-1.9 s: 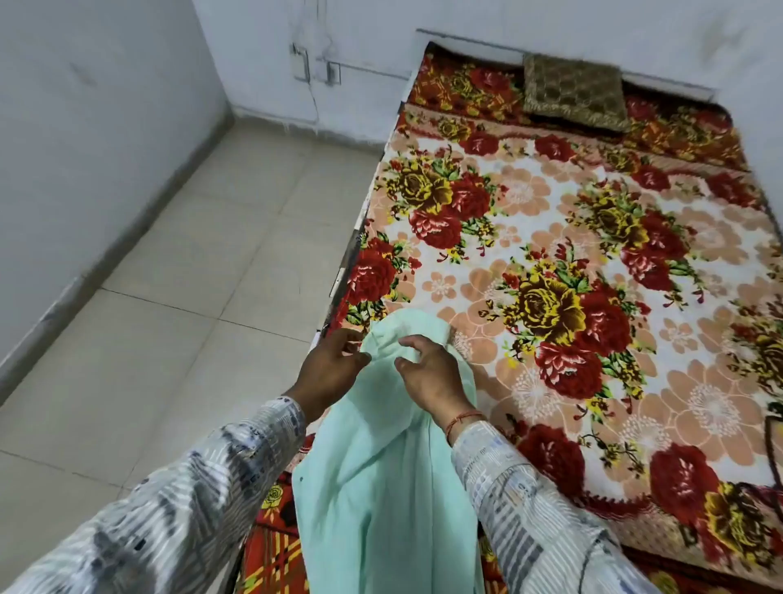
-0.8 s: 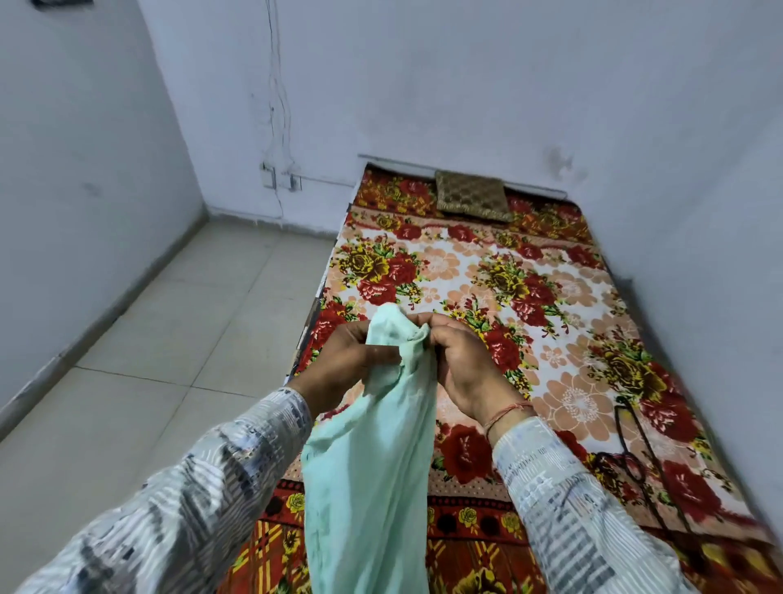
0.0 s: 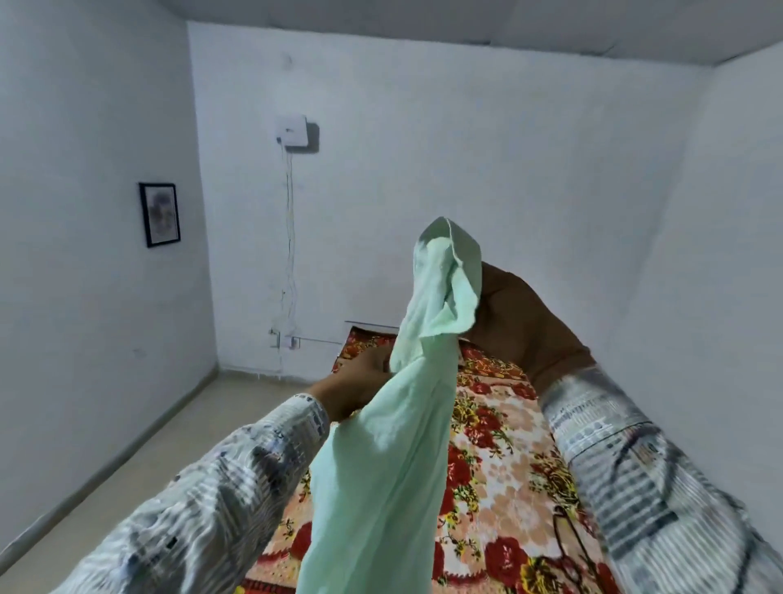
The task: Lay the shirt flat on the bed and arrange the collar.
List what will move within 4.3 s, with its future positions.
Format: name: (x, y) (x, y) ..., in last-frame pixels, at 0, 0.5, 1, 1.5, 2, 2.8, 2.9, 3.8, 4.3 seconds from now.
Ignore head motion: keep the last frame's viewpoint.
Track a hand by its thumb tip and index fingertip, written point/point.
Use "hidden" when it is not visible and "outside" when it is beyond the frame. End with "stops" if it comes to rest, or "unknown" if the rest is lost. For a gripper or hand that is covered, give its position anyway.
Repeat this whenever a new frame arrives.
mint green button-up shirt: (391, 453) (413, 451) (451, 467) (461, 456) (419, 432) (369, 435) (369, 451) (454, 446) (499, 507)
left hand: (422, 385)/(419, 367) (371, 325)/(372, 317) (395, 263)/(399, 277) (447, 332)/(466, 318) (405, 281)/(357, 209) (351, 321)/(358, 320) (338, 336)/(336, 329) (378, 288)/(370, 292) (447, 307)/(413, 330)
right hand: (450, 277)/(430, 273) (532, 302)/(507, 292) (531, 314)/(508, 309) (514, 284)/(499, 288) (479, 273)/(488, 302) (425, 345)/(456, 353) (446, 366)/(467, 363) (543, 284)/(584, 323) (569, 325)/(599, 357)

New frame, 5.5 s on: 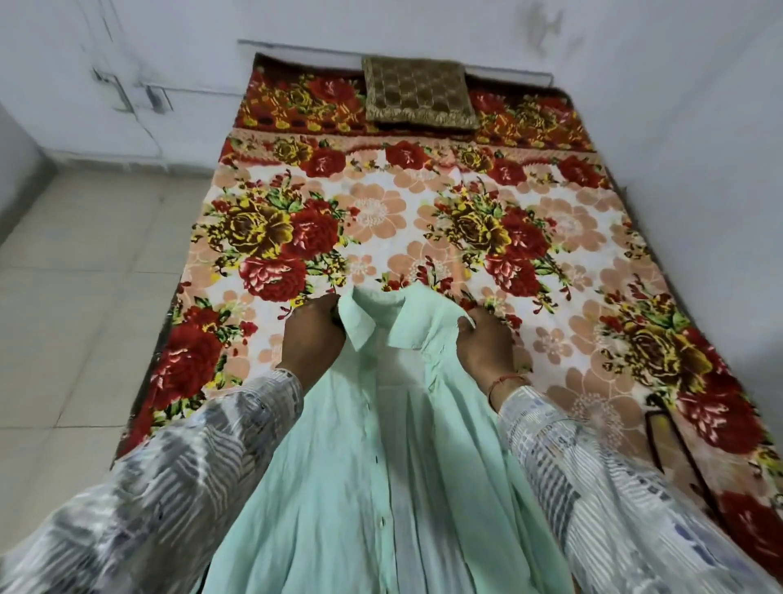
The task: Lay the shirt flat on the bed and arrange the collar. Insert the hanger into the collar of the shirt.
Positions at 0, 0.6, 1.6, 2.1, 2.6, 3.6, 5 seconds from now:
mint green button-up shirt: (391, 478) (391, 491) (360, 482) (360, 482) (360, 482) (392, 483) (384, 475)
black plastic hanger: (683, 478) (683, 478) (664, 480) (666, 489) (627, 450) (477, 350) (375, 357)
left hand: (337, 321)/(344, 316) (374, 367)/(361, 330) (659, 476)/(638, 442) (690, 508)/(675, 505) (609, 438)/(613, 456) (365, 333)/(363, 329) (364, 307)/(359, 316)
right hand: (462, 319)/(464, 317) (414, 361)/(424, 331) (671, 492)/(672, 469) (692, 512)/(689, 502) (633, 471)/(615, 457) (492, 335)/(489, 335) (385, 330)/(373, 327)

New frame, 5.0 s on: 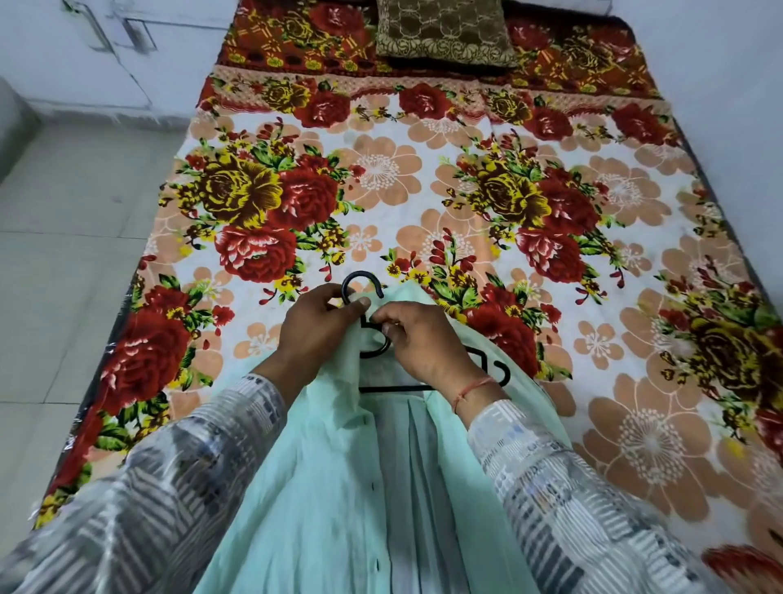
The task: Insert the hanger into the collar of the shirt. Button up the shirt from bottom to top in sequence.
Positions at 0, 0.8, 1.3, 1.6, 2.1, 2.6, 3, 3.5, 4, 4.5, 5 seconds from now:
mint green button-up shirt: (385, 490) (382, 487) (392, 485) (380, 482) (383, 497) (386, 515) (378, 515) (374, 526) (369, 538) (368, 546) (363, 550)
black plastic hanger: (377, 355) (353, 332) (375, 337) (380, 313) (375, 321) stops
left hand: (363, 296)/(357, 306) (322, 274)/(327, 294) (350, 282)/(357, 296) (368, 302)/(345, 275) (381, 440)/(362, 417) (385, 532)/(360, 521) outside outside outside outside outside
right hand: (389, 326)/(374, 321) (438, 353)/(443, 350) (453, 320)/(454, 334) (385, 382)/(381, 347) (399, 446)/(405, 438) (425, 500)/(428, 486) outside outside outside outside outside

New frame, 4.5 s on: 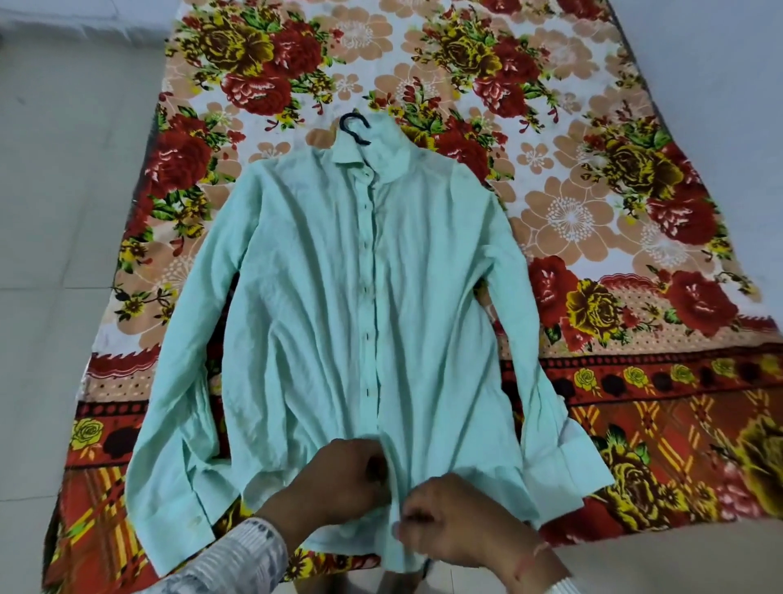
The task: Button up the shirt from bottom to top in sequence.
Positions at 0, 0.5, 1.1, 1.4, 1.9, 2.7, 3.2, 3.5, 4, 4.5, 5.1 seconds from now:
mint green button-up shirt: (367, 325) (367, 327) (368, 323) (377, 318) (413, 306) (423, 309) (391, 319) (387, 322) (380, 330) (389, 346) (392, 350)
left hand: (388, 483)/(379, 471) (398, 441)/(381, 422) (400, 425)/(380, 404) (420, 413)/(387, 386) (592, 419)/(584, 388) (550, 382)/(550, 379) (492, 426)/(488, 412) (493, 461)/(459, 421) (445, 513)/(449, 496) (421, 543)/(419, 523) (438, 474)/(411, 444)
right hand: (404, 510)/(435, 518) (537, 425)/(542, 446) (525, 328)/(532, 334) (608, 298)/(630, 287) (626, 310)/(660, 287) (554, 442)/(552, 417) (579, 478)/(586, 444) (602, 457)/(602, 448) (556, 483)/(569, 454) (655, 509)/(646, 487) (563, 476)/(567, 463)

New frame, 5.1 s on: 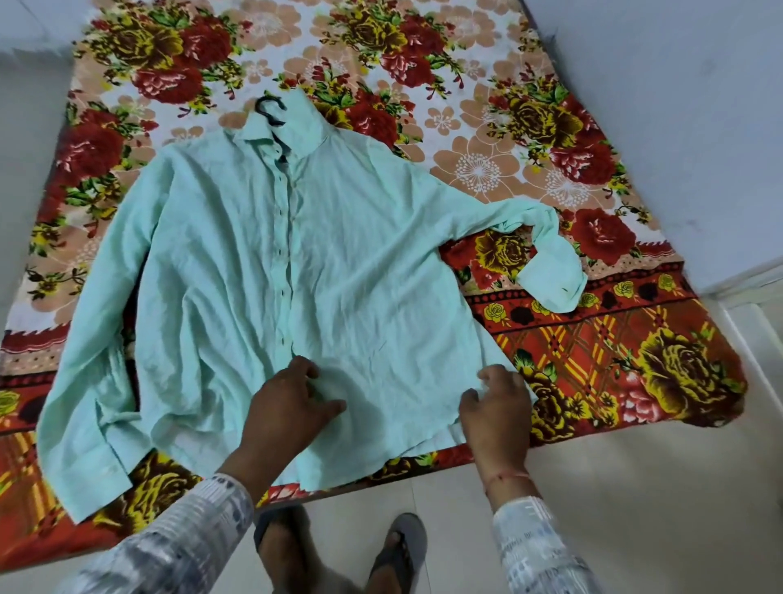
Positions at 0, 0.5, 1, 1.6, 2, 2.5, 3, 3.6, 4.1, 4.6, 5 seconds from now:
left hand: (344, 402)/(317, 378) (343, 409)/(305, 374) (342, 432)/(352, 414) (334, 409)/(335, 400) (329, 447)/(330, 420) (316, 467)/(294, 468) (147, 439)/(152, 422) (107, 491)/(120, 479) (299, 358)/(301, 347) (311, 468)/(296, 441) (266, 519)/(279, 486)
right hand: (465, 393)/(469, 382) (476, 390)/(483, 398) (523, 370)/(533, 365) (465, 404)/(491, 353) (487, 388)/(509, 354) (398, 365)/(389, 353) (266, 440)/(278, 399) (302, 461)/(305, 466) (314, 369)/(308, 366) (338, 402)/(330, 397) (331, 419)/(327, 417)

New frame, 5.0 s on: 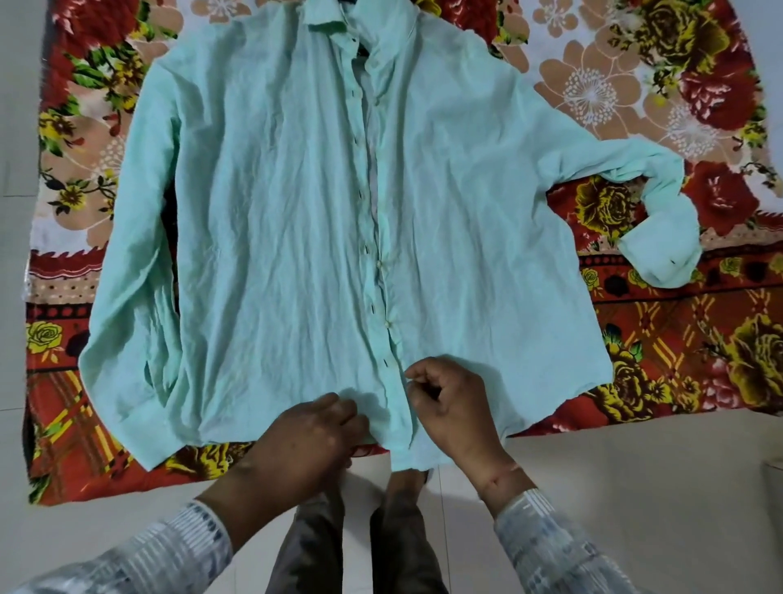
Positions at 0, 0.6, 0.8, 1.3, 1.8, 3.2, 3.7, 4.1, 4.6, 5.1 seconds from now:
left hand: (341, 477)/(356, 448) (255, 464)/(249, 451) (334, 426)/(313, 404) (375, 368)/(358, 367) (359, 376)/(360, 364) (360, 383)/(356, 376) (372, 386)/(358, 381) (370, 383)/(364, 381) (375, 312)/(357, 310) (359, 320)/(349, 308)
right hand: (410, 385)/(407, 383) (401, 386)/(418, 395) (382, 309)/(413, 324) (400, 298)/(405, 312) (388, 361)/(399, 369) (382, 375)/(373, 374) (381, 372)/(371, 378) (383, 368)/(383, 374) (394, 320)/(382, 314) (377, 315)/(373, 311)

